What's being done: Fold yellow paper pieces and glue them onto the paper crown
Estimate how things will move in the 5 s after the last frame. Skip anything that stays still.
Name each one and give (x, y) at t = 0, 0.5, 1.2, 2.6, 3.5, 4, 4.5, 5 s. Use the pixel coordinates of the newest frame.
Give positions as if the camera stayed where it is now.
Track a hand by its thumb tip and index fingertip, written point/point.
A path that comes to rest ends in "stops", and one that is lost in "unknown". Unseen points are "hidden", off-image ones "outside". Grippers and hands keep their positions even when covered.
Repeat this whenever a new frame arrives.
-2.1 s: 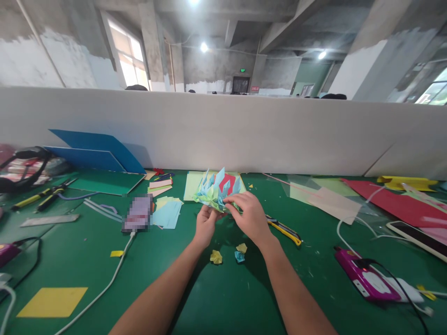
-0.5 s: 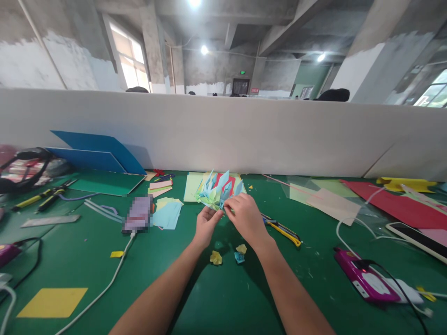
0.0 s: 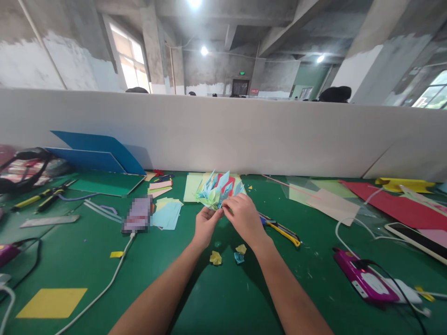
blue and green paper crown: (218, 194) (218, 193) (218, 193) (209, 203) (214, 206) (215, 211) (209, 204) (209, 204)
blue hot glue gun: (263, 221) (263, 221) (263, 221) (263, 221) (263, 221) (263, 221) (258, 228) (275, 215)
left hand: (224, 209)/(216, 214) (225, 209)/(218, 211) (224, 208)/(218, 209) (206, 213)/(202, 213) (207, 213)/(206, 213) (230, 234)/(223, 214) (215, 219)/(208, 209) (213, 222)/(206, 213)
right hand: (225, 205)/(222, 210) (224, 205)/(221, 211) (224, 204)/(221, 210) (236, 214)/(233, 205) (229, 222)/(233, 208) (231, 224)/(232, 211) (258, 227)/(265, 226) (273, 228)/(273, 228)

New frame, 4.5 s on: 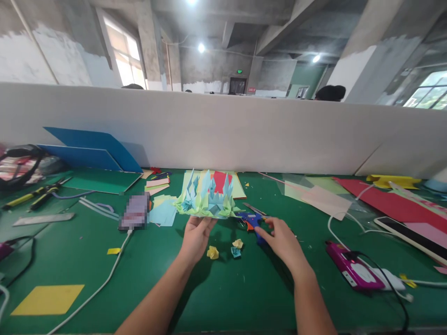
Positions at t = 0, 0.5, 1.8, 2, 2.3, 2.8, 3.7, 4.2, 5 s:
blue hot glue gun: (254, 222) (271, 210) (251, 242) (253, 244) (251, 247) (251, 240) (246, 220) (241, 228) (241, 228)
small blue paper flower: (236, 252) (236, 252) (236, 252) (236, 252) (236, 252) (236, 252) (236, 252) (237, 251) (221, 216)
left hand: (212, 213)/(205, 205) (210, 216)/(203, 208) (216, 225)/(211, 219) (216, 225)/(211, 221) (217, 226)/(210, 222) (214, 223)/(208, 220) (212, 220)/(205, 211) (212, 220)/(205, 214) (215, 222)/(209, 220)
right hand: (254, 221)/(261, 221) (269, 222)/(269, 222) (251, 248)/(252, 256) (252, 249)/(255, 258) (251, 250)/(257, 259) (250, 245)/(250, 244) (245, 222)/(249, 226) (240, 257)/(232, 252) (223, 217)/(219, 218)

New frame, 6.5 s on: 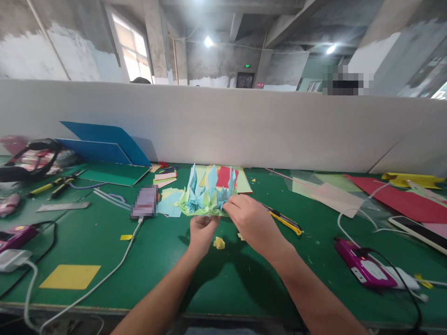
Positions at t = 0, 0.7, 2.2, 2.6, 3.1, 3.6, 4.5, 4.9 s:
blue hot glue gun: (250, 215) (250, 215) (250, 215) (250, 215) (250, 215) (250, 215) (278, 195) (260, 202)
left hand: (224, 216)/(218, 221) (224, 216)/(219, 218) (215, 206)/(211, 202) (209, 204)/(202, 200) (222, 211)/(214, 200) (212, 203)/(202, 193) stops
right hand: (233, 207)/(229, 217) (232, 208)/(227, 216) (238, 202)/(232, 195) (232, 210)/(235, 194) (226, 206)/(226, 198) (252, 219)/(259, 213) (270, 212)/(270, 210) (261, 216)/(252, 216)

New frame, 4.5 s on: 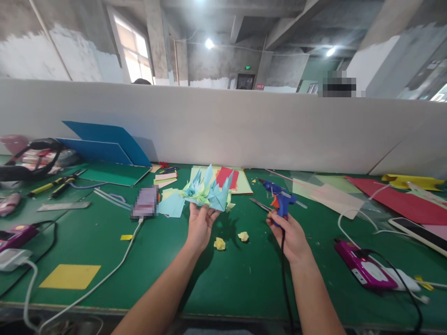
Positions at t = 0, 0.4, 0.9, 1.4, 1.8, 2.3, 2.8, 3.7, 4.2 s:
blue hot glue gun: (279, 195) (262, 202) (245, 205) (248, 207) (255, 203) (256, 208) (248, 210) (262, 224) (262, 224)
small yellow paper flower: (243, 236) (243, 236) (243, 236) (243, 236) (243, 236) (243, 236) (243, 236) (242, 201) (223, 201)
right hand: (271, 213)/(271, 211) (262, 217)/(253, 217) (246, 217)/(245, 218) (247, 219)/(249, 223) (256, 214)/(255, 211) (260, 211)/(261, 220) (252, 217)/(251, 219) (239, 202)/(246, 206) (226, 203)/(221, 204)

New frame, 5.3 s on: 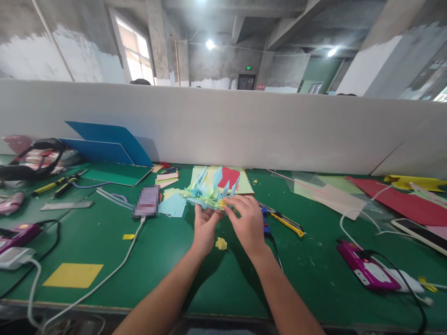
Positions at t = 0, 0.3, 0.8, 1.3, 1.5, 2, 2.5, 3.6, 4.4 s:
blue and green paper crown: (207, 194) (207, 193) (208, 193) (208, 194) (209, 193) (211, 192) (211, 192) (213, 193) (218, 196)
small yellow paper flower: (223, 204) (223, 203) (222, 202) (221, 202) (221, 202) (219, 203) (218, 202) (214, 201) (207, 201)
left hand: (223, 209)/(209, 197) (223, 210)/(208, 196) (224, 209)/(208, 197) (224, 210)/(208, 199) (223, 210)/(208, 199) (222, 208)/(215, 206) (222, 207)/(216, 207) (217, 202)/(210, 202) (207, 198)/(203, 198)
right hand: (225, 202)/(221, 200) (226, 204)/(222, 200) (225, 204)/(224, 209) (224, 203)/(224, 208) (224, 203)/(223, 208) (223, 204)/(221, 208) (222, 204)/(220, 209) (236, 215)/(234, 209) (240, 207)/(237, 215)

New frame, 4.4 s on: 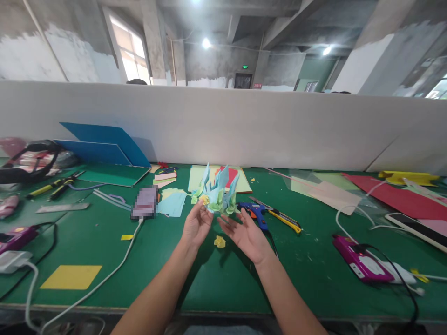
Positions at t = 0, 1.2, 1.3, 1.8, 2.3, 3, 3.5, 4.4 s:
blue hot glue gun: (254, 210) (255, 211) (256, 210) (292, 191) (249, 203) (242, 208) (242, 207) (261, 199)
right hand: (237, 205)/(235, 213) (255, 221)/(264, 222) (255, 222)/(260, 223) (277, 206)/(281, 207) (248, 215)/(246, 218) (240, 217)/(244, 228) (241, 218)/(241, 225) (263, 207)/(262, 212)

